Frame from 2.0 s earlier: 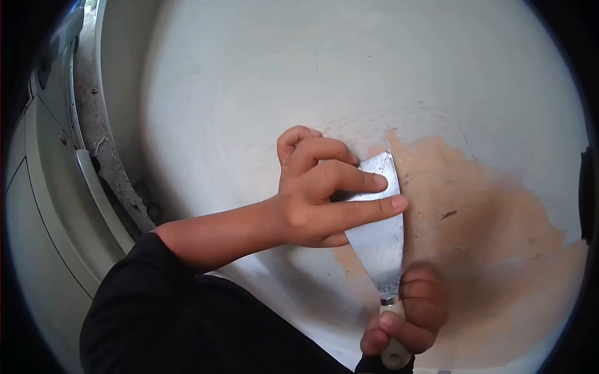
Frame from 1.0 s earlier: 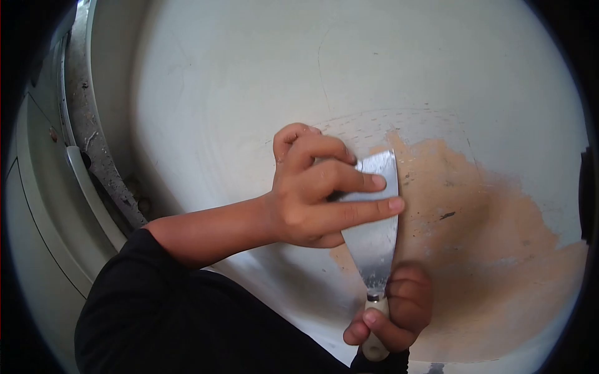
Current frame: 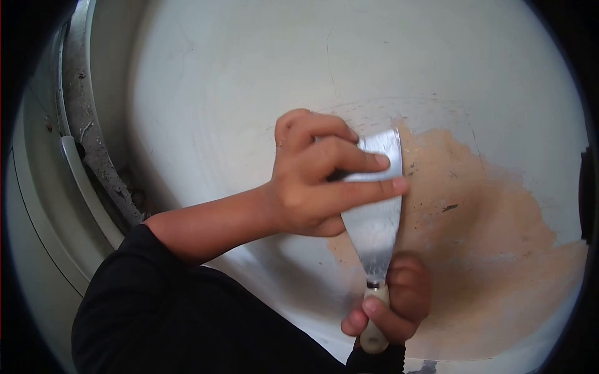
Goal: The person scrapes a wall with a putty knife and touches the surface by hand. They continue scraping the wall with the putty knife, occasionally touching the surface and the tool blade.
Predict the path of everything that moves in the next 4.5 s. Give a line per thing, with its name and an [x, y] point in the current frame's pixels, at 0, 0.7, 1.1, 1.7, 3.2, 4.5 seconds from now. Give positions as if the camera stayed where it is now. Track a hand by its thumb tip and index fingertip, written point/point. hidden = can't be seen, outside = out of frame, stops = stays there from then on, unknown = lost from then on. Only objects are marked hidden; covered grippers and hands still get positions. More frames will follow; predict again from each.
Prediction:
metal putty knife with cream handle: [374, 239] [374, 235] [370, 247] [385, 250] [383, 246] [312, 261]
left hand: [373, 208]/[386, 180] [378, 207]/[390, 173] [361, 224]/[380, 200] [377, 211]/[401, 208] [376, 196]/[400, 184] [287, 215]/[322, 207]
right hand: [339, 309]/[357, 304] [339, 305]/[360, 300] [340, 310]/[358, 306] [350, 315]/[368, 312] [345, 312]/[370, 310] [297, 306]/[314, 302]

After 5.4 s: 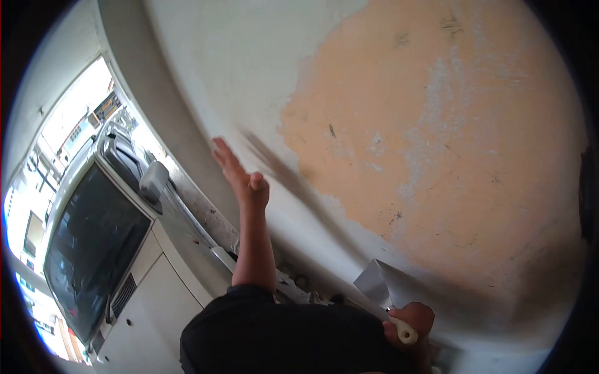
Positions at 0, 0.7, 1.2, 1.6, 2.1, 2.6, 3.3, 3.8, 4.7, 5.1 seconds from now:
metal putty knife with cream handle: [383, 297] [379, 293] [367, 304] [397, 326] [420, 350] [425, 350] [405, 270] [385, 242] [382, 253] [380, 250]
left hand: [270, 182]/[220, 136] [262, 219]/[255, 232] [340, 274]/[339, 275] [379, 276]/[378, 255] [408, 274]/[380, 226] [400, 269]/[387, 239] [370, 280]/[359, 270] [406, 232]/[415, 232] [399, 247]/[396, 240] [396, 243]/[389, 233]
right hand: [381, 325]/[390, 315] [377, 316]/[385, 305] [364, 346]/[375, 325] [393, 366]/[403, 347] outside/[430, 361] outside/[438, 361] [418, 302]/[430, 292] [397, 295]/[399, 286] [381, 311]/[372, 311] [384, 302]/[381, 307]

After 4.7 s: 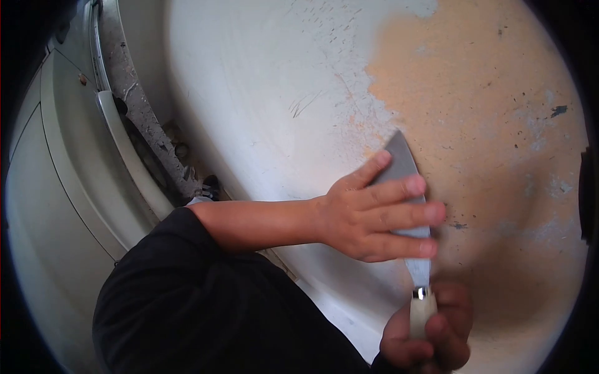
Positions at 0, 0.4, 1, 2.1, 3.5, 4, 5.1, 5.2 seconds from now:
metal putty knife with cream handle: [416, 257] [419, 253] [397, 262] [386, 260] [385, 248] [385, 242] [383, 244] [379, 250]
left hand: [410, 238]/[435, 247] [406, 230]/[440, 240] [405, 241]/[419, 254] [395, 246]/[403, 247] [403, 233]/[404, 242] [399, 227]/[403, 232] [397, 226]/[402, 231] [393, 232]/[399, 238]
right hand: [420, 354]/[435, 368] [431, 348]/[442, 362] [384, 348]/[403, 365] [333, 347]/[372, 339] [345, 314]/[373, 318] [344, 309]/[371, 314] [341, 306]/[370, 312] [338, 305]/[366, 311]

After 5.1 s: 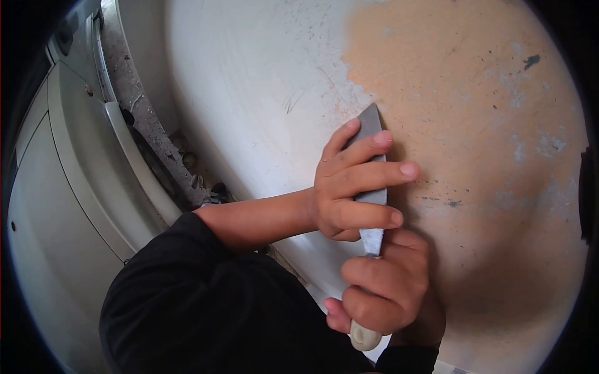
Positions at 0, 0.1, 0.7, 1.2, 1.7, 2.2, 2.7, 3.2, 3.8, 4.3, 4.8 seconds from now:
metal putty knife with cream handle: [373, 229] [369, 236] [345, 211] [292, 217] [284, 230] [329, 276] [333, 300] [336, 307] [325, 287] [334, 274] [376, 220]
left hand: [388, 211]/[392, 215] [384, 218]/[390, 223] [355, 198]/[364, 193] [289, 211]/[301, 191] [281, 230]/[293, 205] [277, 221]/[259, 214] [317, 259]/[305, 255] [332, 283]/[311, 285] [333, 249]/[332, 242] [318, 228]/[303, 236] [323, 175]/[289, 100]
right hand: [333, 294]/[362, 300] [331, 294]/[359, 300] [320, 265]/[337, 269] [313, 263]/[326, 259] [316, 266]/[313, 256] [359, 297]/[351, 290] [341, 317]/[338, 311] [327, 321]/[340, 318] [324, 306]/[336, 301] [335, 301]/[352, 297] [376, 284]/[380, 291]

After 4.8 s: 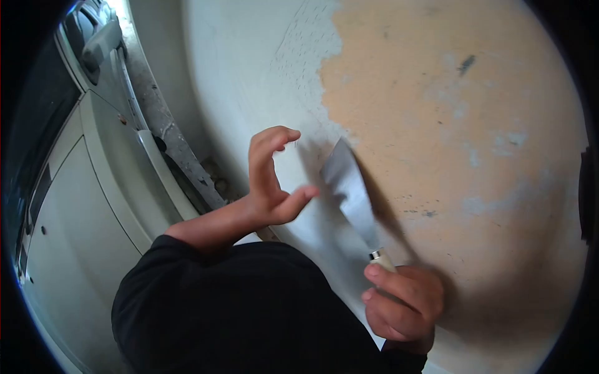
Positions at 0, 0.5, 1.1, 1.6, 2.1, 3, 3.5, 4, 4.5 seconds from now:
metal putty knife with cream handle: [365, 229] [378, 168] [379, 167] [377, 175] [381, 174] [374, 174] [373, 174] [377, 180] [371, 167]
left hand: [321, 194]/[283, 135] [398, 191]/[427, 183] [400, 173]/[419, 172] [405, 176]/[412, 182] [408, 178]/[408, 189] [404, 182]/[401, 187] [404, 174]/[400, 184] [403, 183]/[395, 192] [398, 173]/[401, 180]
right hand: [368, 287]/[367, 291] [345, 340]/[375, 300] [343, 307]/[350, 280] [321, 319]/[345, 305] [324, 321]/[353, 306] [320, 305]/[349, 293] [316, 308]/[341, 296] [317, 304]/[354, 296] [311, 298]/[335, 287]

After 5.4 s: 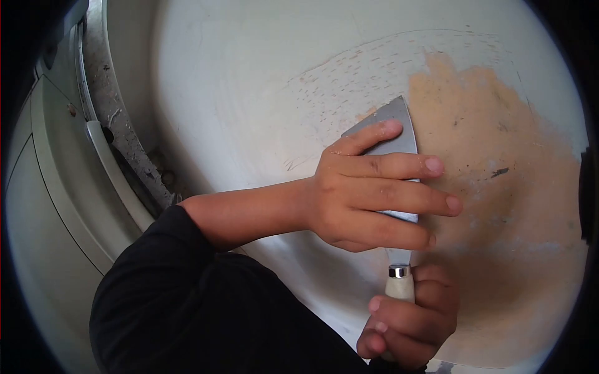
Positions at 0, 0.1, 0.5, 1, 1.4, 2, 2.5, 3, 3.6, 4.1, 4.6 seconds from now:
metal putty knife with cream handle: [395, 222] [396, 232] [395, 220] [392, 230] [398, 210] [389, 217] [394, 227] [393, 232] [394, 230] [389, 225] [377, 220]
left hand: [410, 223]/[405, 230] [409, 223]/[404, 231] [406, 213]/[403, 226] [404, 224]/[402, 235] [406, 212]/[410, 224] [397, 209]/[395, 222] [406, 225]/[409, 236] [407, 230]/[404, 240] [407, 221]/[405, 234] [393, 219]/[401, 233] [380, 198]/[393, 206]
right hand: [357, 341]/[385, 326] [352, 335]/[378, 326] [367, 334]/[384, 322] [363, 341]/[380, 331] [374, 328]/[395, 315] [365, 325]/[383, 318] [360, 342]/[381, 329] [352, 350]/[375, 335] [356, 337]/[378, 327] [349, 318]/[373, 319] [337, 296]/[354, 309]

